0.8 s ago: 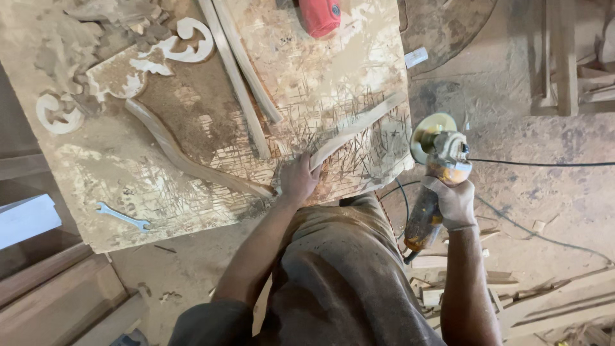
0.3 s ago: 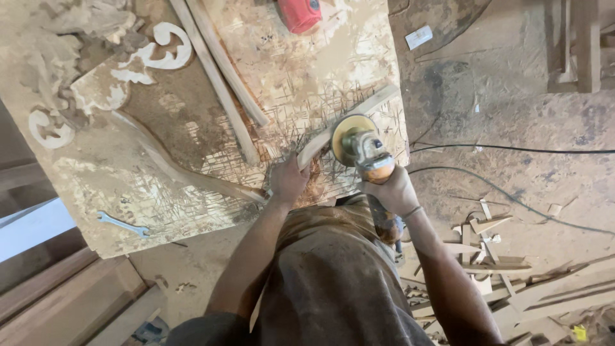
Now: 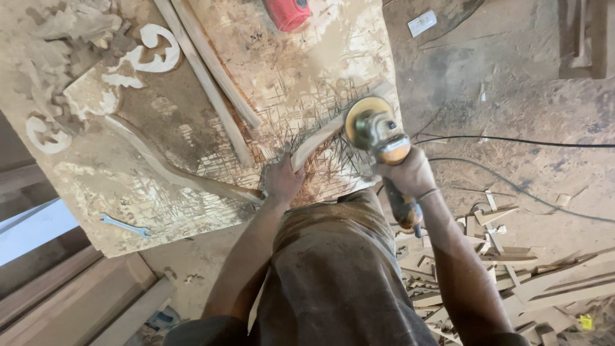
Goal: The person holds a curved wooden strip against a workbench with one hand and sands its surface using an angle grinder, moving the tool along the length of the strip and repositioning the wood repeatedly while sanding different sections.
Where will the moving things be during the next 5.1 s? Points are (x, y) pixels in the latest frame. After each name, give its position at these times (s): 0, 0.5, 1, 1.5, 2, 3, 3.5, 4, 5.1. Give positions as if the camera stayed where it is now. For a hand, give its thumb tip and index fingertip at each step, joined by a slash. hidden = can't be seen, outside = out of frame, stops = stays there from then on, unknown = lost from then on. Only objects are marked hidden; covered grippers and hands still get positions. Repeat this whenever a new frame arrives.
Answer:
orange and black angle grinder: (387, 154) (353, 169) (382, 156) (417, 131) (413, 133) (430, 126) (403, 135) (372, 147) (372, 164)
curved wooden strip: (330, 129) (343, 120) (331, 129) (337, 124) (330, 123) (336, 121) (326, 124) (317, 125) (318, 149)
right hand: (374, 169)/(385, 157) (348, 191)/(363, 172) (372, 173)/(381, 159) (398, 144)/(407, 131) (396, 147)/(404, 139) (407, 135)/(417, 128) (386, 150)/(397, 141) (360, 164)/(374, 145) (367, 185)/(376, 169)

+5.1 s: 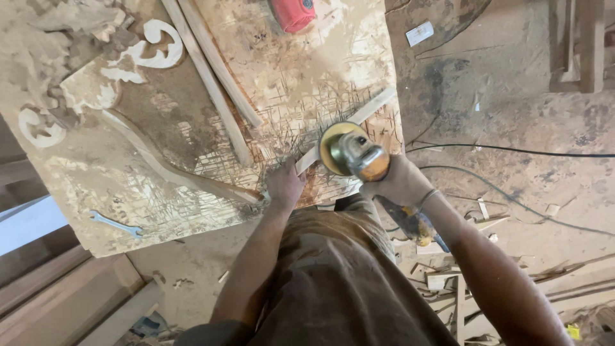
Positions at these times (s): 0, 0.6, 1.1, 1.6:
orange and black angle grinder: (371, 168) (392, 158) (439, 123) (371, 158)
curved wooden strip: (317, 152) (329, 147) (337, 137) (316, 139)
left hand: (303, 169)/(294, 163) (305, 172)/(295, 164) (303, 171)/(293, 165) (295, 168)/(283, 156)
right hand: (366, 189)/(375, 173) (380, 176)/(388, 162) (422, 126)/(432, 124) (362, 176)/(373, 160)

